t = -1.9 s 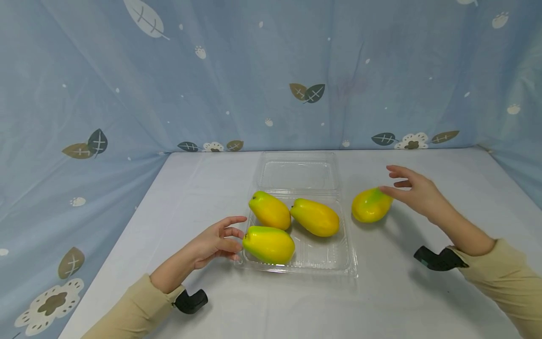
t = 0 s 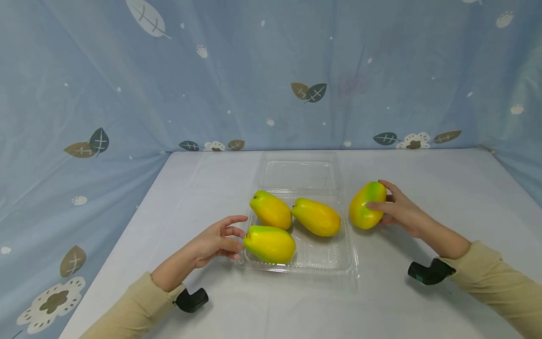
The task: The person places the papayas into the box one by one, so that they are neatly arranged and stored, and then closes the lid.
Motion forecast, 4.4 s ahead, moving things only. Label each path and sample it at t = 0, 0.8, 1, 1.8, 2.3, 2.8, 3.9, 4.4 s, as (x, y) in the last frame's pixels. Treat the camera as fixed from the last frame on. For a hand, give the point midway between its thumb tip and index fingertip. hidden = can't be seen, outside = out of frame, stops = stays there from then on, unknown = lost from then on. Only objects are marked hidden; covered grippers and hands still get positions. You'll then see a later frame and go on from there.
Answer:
yellow-green papaya: (368, 205) (372, 199) (371, 197) (345, 215) (330, 231) (318, 239) (315, 246) (316, 247)
right hand: (375, 192) (377, 185) (375, 184) (343, 207) (326, 226) (316, 240) (313, 249) (314, 250)

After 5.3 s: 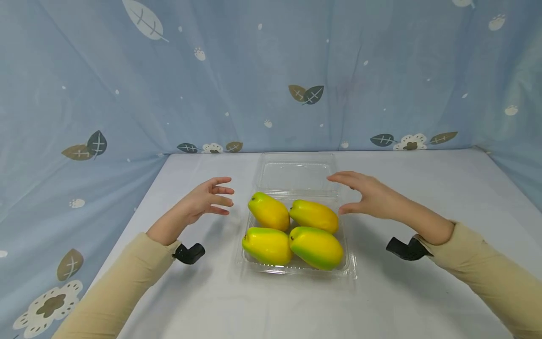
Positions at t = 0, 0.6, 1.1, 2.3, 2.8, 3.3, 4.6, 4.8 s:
clear plastic clamshell box: (297, 227) (297, 227) (298, 226) (298, 216) (299, 221) (299, 226) (296, 233) (297, 233)
left hand: (228, 190) (245, 174) (254, 179) (240, 155) (229, 166) (224, 194) (234, 261) (234, 263)
right hand: (333, 196) (339, 173) (338, 177) (346, 152) (359, 162) (365, 192) (356, 264) (359, 268)

